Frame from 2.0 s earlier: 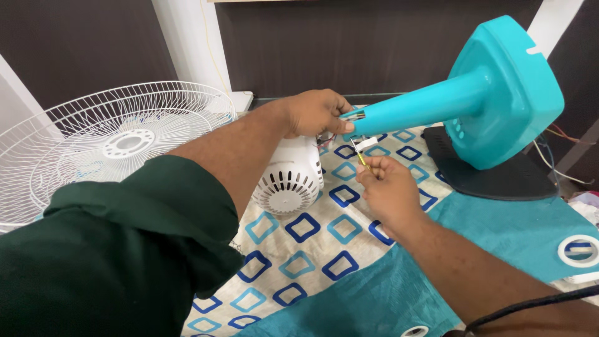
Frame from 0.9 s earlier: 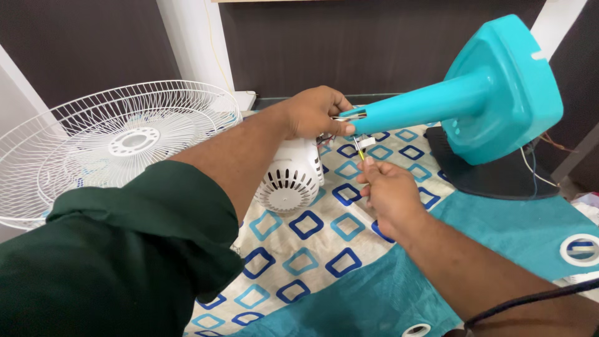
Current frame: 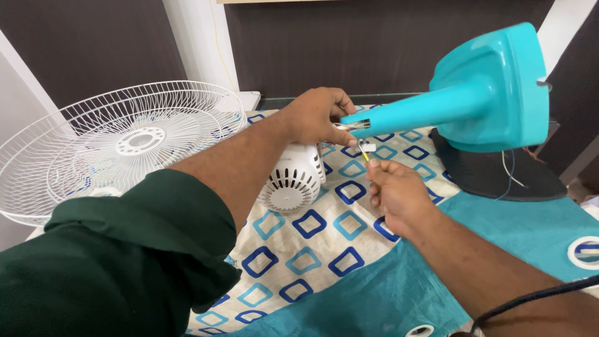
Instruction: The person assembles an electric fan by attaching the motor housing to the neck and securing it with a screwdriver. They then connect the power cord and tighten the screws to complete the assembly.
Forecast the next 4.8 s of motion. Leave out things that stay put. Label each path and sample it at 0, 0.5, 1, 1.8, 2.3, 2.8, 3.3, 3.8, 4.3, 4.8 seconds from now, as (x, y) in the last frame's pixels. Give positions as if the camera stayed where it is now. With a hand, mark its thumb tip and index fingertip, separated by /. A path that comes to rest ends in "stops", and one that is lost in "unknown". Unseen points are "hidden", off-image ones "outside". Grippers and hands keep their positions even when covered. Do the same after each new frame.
teal fan stand with white motor housing: (431, 109) (426, 105) (423, 97) stops
yellow-handled screwdriver: (368, 160) (364, 163) (361, 165) (358, 161) (360, 163) (361, 159) (367, 161) (367, 164) (358, 195) (349, 189)
left hand: (352, 147)/(350, 114) (350, 145)/(347, 116) (351, 139)/(343, 112) (353, 144)/(345, 112) (353, 142)/(346, 112) (355, 140)/(351, 111) (355, 140)/(350, 115) (352, 136)/(349, 112) (352, 134)/(348, 112) (351, 141)/(349, 114)
right hand: (369, 162)/(366, 171) (359, 165)/(360, 174) (367, 157)/(355, 168) (375, 156)/(365, 173) (363, 160)/(360, 172) (375, 152)/(365, 171) (375, 152)/(371, 168) (379, 150)/(372, 172) (360, 177)/(369, 172) (371, 141)/(360, 144)

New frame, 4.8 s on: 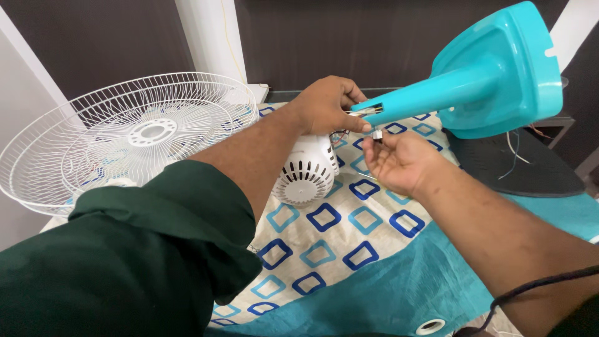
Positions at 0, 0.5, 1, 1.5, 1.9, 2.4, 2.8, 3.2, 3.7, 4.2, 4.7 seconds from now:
teal fan stand with white motor housing: (440, 92) (439, 89) (438, 91) (436, 99) (441, 98) (440, 100) (440, 97) (438, 98) (437, 105) (439, 116) (438, 122)
left hand: (365, 133)/(362, 107) (366, 130)/(362, 107) (363, 131)/(360, 107) (364, 140)/(363, 110) (366, 141)/(365, 110) (366, 140)/(364, 110) (366, 139)/(364, 109) (366, 138)/(363, 110) (366, 149)/(367, 113) (366, 154)/(375, 112) (361, 156)/(376, 116)
right hand: (383, 135)/(371, 137) (381, 134)/(371, 137) (386, 135)/(374, 137) (382, 136)/(369, 144) (386, 136)/(377, 140) (380, 139)/(377, 141) (414, 126)/(393, 138) (379, 131)/(372, 142) (372, 147)/(374, 154) (382, 156)/(382, 159) (390, 152)/(377, 150)

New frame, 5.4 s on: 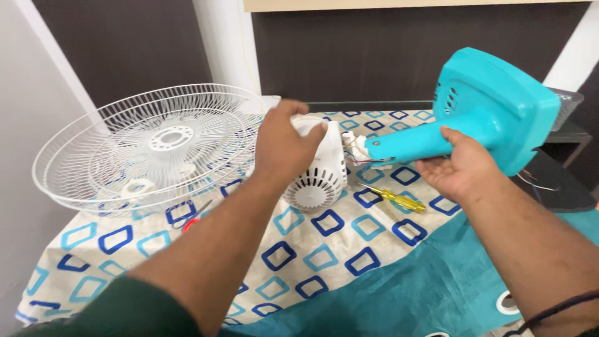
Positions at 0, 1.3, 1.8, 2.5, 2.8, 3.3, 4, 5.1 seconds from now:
teal fan stand with white motor housing: (438, 139) (437, 118) (454, 133) (459, 153) (453, 151) stops
left hand: (324, 126)/(304, 109) (325, 120)/(294, 123) (346, 157)/(281, 100) (347, 134)/(301, 106) (347, 130)/(302, 107) (339, 163)/(281, 125) (247, 217)/(244, 208) (217, 218)/(218, 209)
right hand: (446, 130)/(431, 140) (454, 106)/(434, 116) (506, 104)/(456, 122) (489, 134)/(453, 148) (488, 132)/(451, 149) (454, 148)/(427, 173) (357, 202)/(363, 206) (246, 223)/(239, 209)

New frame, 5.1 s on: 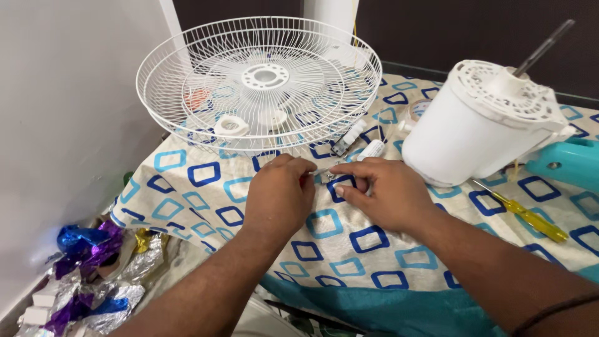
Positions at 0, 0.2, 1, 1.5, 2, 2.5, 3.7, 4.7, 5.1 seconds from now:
small metal screw: hidden hidden hidden hidden hidden (336, 175) (593, 141) (576, 136) hidden
left hand: (310, 179)/(313, 169) (310, 180)/(313, 170) (315, 180)/(313, 168) (317, 182)/(313, 167) (311, 187)/(313, 170) (308, 191)/(312, 174) (390, 189)/(388, 167) (426, 180)/(408, 144) (425, 182)/(409, 148)
right hand: (340, 194)/(333, 175) (342, 195)/(337, 182) (343, 198)/(350, 187) (342, 198)/(336, 184) (342, 191)/(351, 190) (342, 191)/(345, 184) outside/(592, 145) (589, 138)/(577, 127) (583, 140)/(573, 128)

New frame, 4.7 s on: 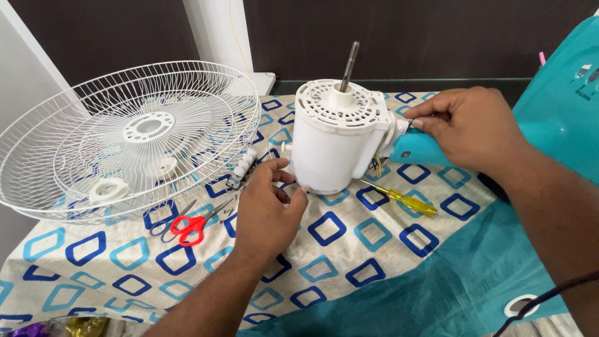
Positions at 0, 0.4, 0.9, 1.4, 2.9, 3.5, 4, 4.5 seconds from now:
yellow-handled screwdriver: (405, 199) (405, 199) (405, 199) (405, 199) (360, 196) (415, 249) stops
left hand: (305, 192)/(285, 163) (304, 194)/(287, 167) (305, 196)/(288, 167) (304, 195)/(292, 172) (316, 200)/(283, 150) (312, 197)/(279, 155) (310, 194)/(281, 155) (308, 194)/(280, 156)
right hand: (418, 124)/(410, 115) (414, 126)/(407, 117) (414, 126)/(412, 115) (416, 163)/(426, 163) (362, 192)/(359, 190) (380, 206)/(381, 174) (376, 202)/(378, 197) (379, 200)/(382, 196)

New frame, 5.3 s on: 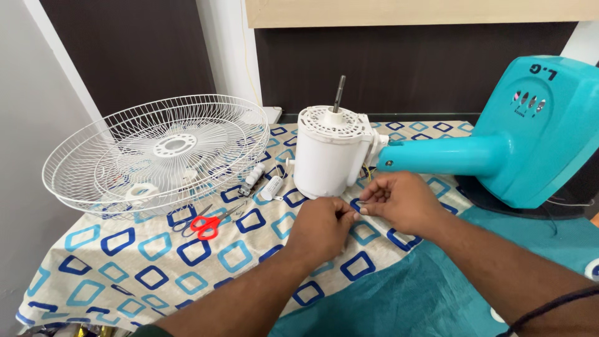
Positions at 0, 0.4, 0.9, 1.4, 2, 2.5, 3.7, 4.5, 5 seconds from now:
teal fan stand with white motor housing: (447, 156) (447, 156) (447, 156) (447, 156) (447, 156) (447, 156) (411, 155) (479, 150) (482, 147)
small metal screw: (360, 202) hidden hidden hidden hidden hidden hidden (389, 135) (388, 135)
left hand: (359, 213)/(355, 220) (321, 212)/(313, 202) (321, 208)/(308, 211) (314, 210)/(312, 215) (345, 208)/(340, 213) (395, 177)/(391, 194) (369, 151)/(373, 131) (371, 151)/(370, 136) (371, 150)/(369, 138)
right hand: (363, 211)/(364, 204) (367, 215)/(370, 210) (366, 216)/(371, 212) (365, 215)/(371, 213) (369, 213)/(369, 199) (397, 180)/(391, 177) (420, 119)/(427, 118) (394, 133)/(389, 128) (396, 133)/(390, 128)

